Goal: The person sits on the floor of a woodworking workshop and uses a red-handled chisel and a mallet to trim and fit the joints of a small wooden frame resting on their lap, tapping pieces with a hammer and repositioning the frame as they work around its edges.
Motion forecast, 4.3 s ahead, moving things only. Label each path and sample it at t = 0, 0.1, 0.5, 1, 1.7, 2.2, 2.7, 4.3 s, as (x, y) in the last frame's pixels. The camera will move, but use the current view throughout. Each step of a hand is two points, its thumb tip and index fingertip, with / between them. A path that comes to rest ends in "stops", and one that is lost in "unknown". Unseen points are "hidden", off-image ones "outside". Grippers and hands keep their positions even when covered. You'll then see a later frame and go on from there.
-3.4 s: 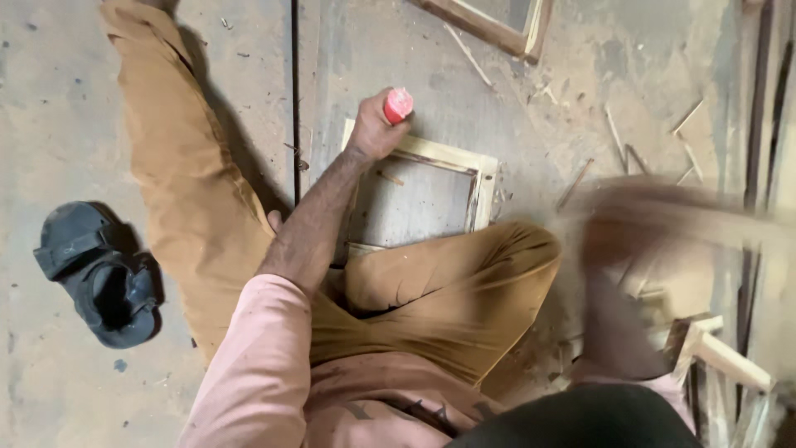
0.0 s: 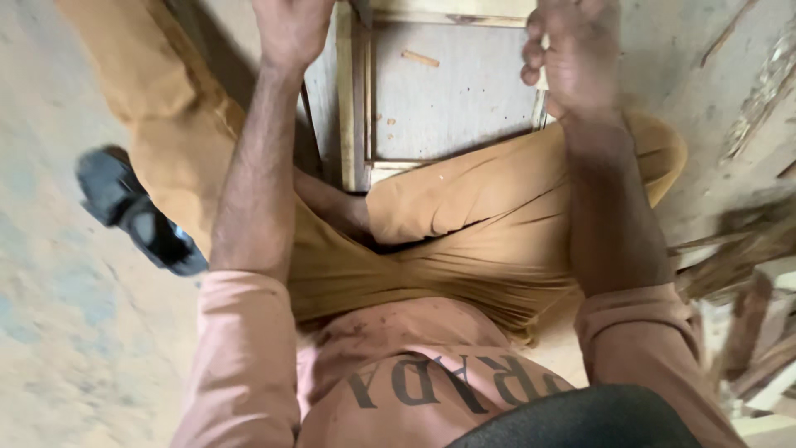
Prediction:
wooden-handled hammer: (545, 56) (537, 66) (530, 77) (528, 80) outside outside hidden hidden
right hand: outside/(548, 4) outside/(537, 17) outside/(530, 23) outside/(526, 25) (562, 69)/(576, 57) outside unknown

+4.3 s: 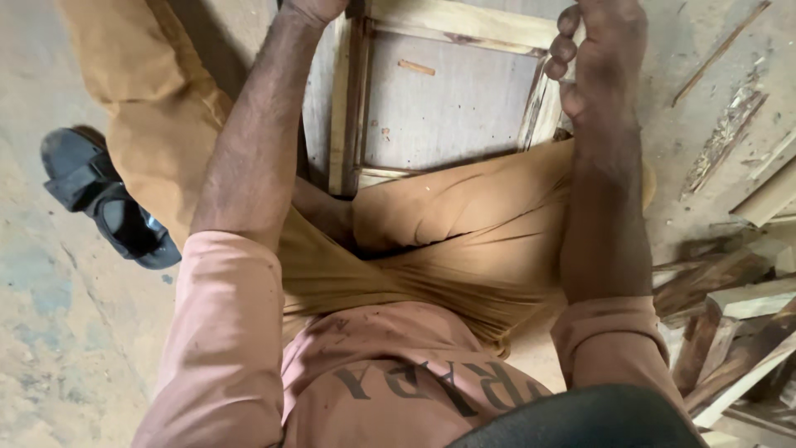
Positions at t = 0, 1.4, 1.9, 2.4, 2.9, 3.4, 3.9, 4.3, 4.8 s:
red-handled chisel: hidden hidden outside outside outside outside outside (382, 168) (456, 140)
right hand: outside (595, 5)/(577, 25) (575, 79)/(569, 80) (577, 88)/(578, 85) (569, 105)/(575, 99) (589, 110)/(599, 103) (558, 85)/(575, 77) outside/(543, 9) outside

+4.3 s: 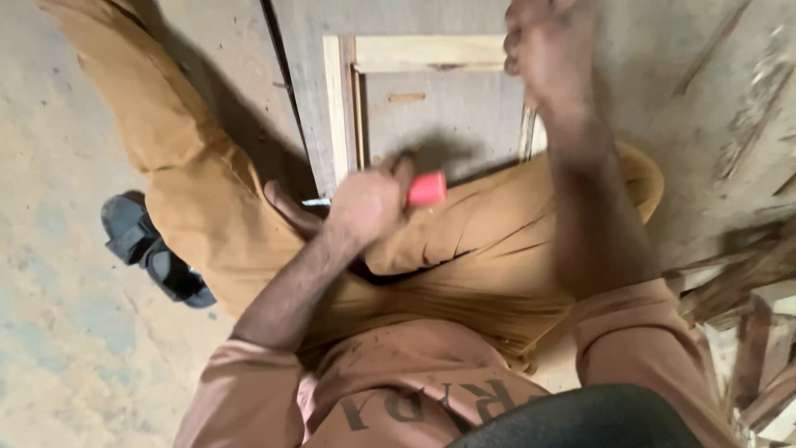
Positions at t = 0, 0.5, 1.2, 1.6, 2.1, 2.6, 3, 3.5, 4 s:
red-handled chisel: (392, 194) (457, 160) (425, 103) (458, 104) (457, 71) (460, 55) (461, 58) (459, 62) (453, 59)
wooden-handled hammer: hidden hidden outside outside outside outside outside (770, 134) (615, 36)
left hand: (406, 205)/(404, 182) (468, 174)/(468, 144) (449, 100)/(433, 80) (470, 116)/(462, 83) (476, 75)/(464, 62) (486, 61)/(466, 50) (478, 71)/(468, 57) (478, 67)/(461, 59) (475, 57)/(455, 54)
right hand: (525, 1)/(523, 24) outside/(543, 8) outside outside outside outside (613, 107)/(619, 94) (598, 113)/(611, 109) (622, 104)/(651, 88)

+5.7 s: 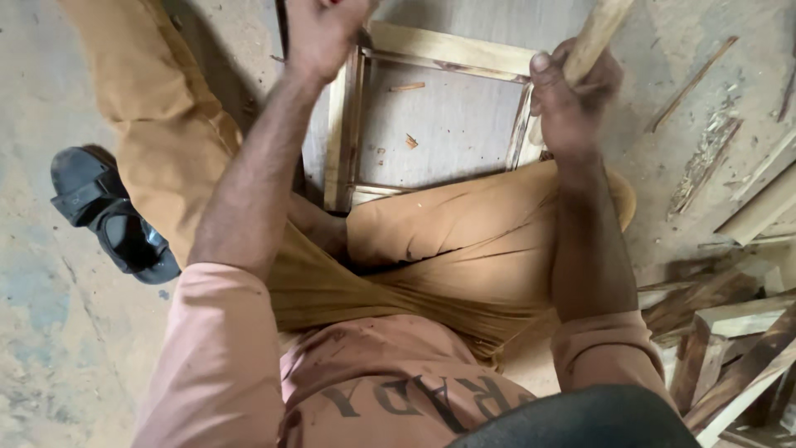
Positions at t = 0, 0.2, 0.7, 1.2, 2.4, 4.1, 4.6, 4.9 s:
red-handled chisel: hidden (359, 10) outside outside (362, 5) hidden hidden hidden
wooden-handled hammer: (597, 35) (596, 34) (611, 14) (583, 66) (477, 21) (517, 104) (540, 88) (573, 75)
left hand: outside/(352, 12) (387, 5)/(373, 19) (410, 17)/outside (410, 9)/outside (392, 11)/outside unknown
right hand: (542, 57)/(554, 62) (542, 57)/(553, 59) (526, 85)/(539, 85) (524, 128)/(525, 130) (480, 110)/(495, 88) (498, 93)/(493, 107) (529, 74)/(527, 83) (550, 78)/(547, 85)

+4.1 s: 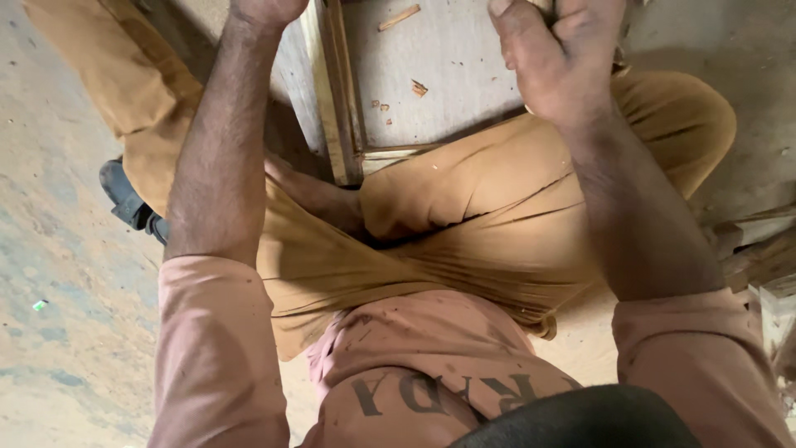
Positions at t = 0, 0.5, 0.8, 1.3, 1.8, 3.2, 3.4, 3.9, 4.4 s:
wooden-handled hammer: (544, 10) outside outside outside outside hidden outside outside outside
right hand: (514, 0)/(509, 24) outside outside outside outside unknown

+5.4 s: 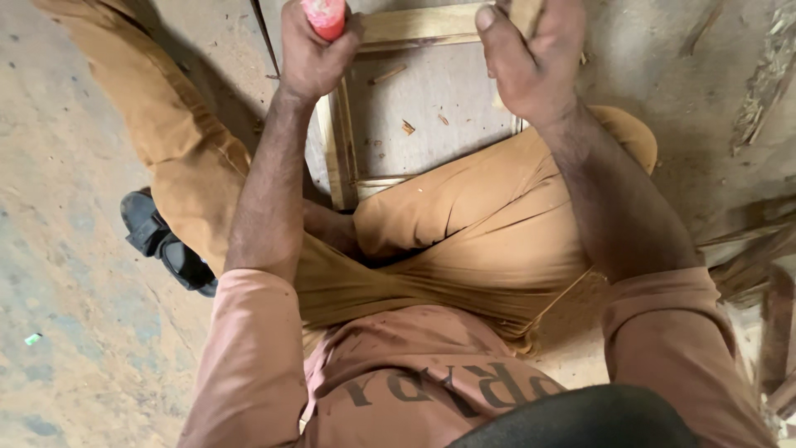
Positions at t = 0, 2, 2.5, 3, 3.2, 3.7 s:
red-handled chisel: (327, 21) (307, 15) (247, 3) (383, 91) (392, 113) (411, 112)
wooden-handled hammer: (522, 19) hidden hidden (537, 74) stops
left hand: (355, 22)/(342, 36) (313, 38)/(295, 17) outside/(278, 10) (398, 91)/(394, 69) (407, 107)/(401, 91) (350, 116)/(295, 81)

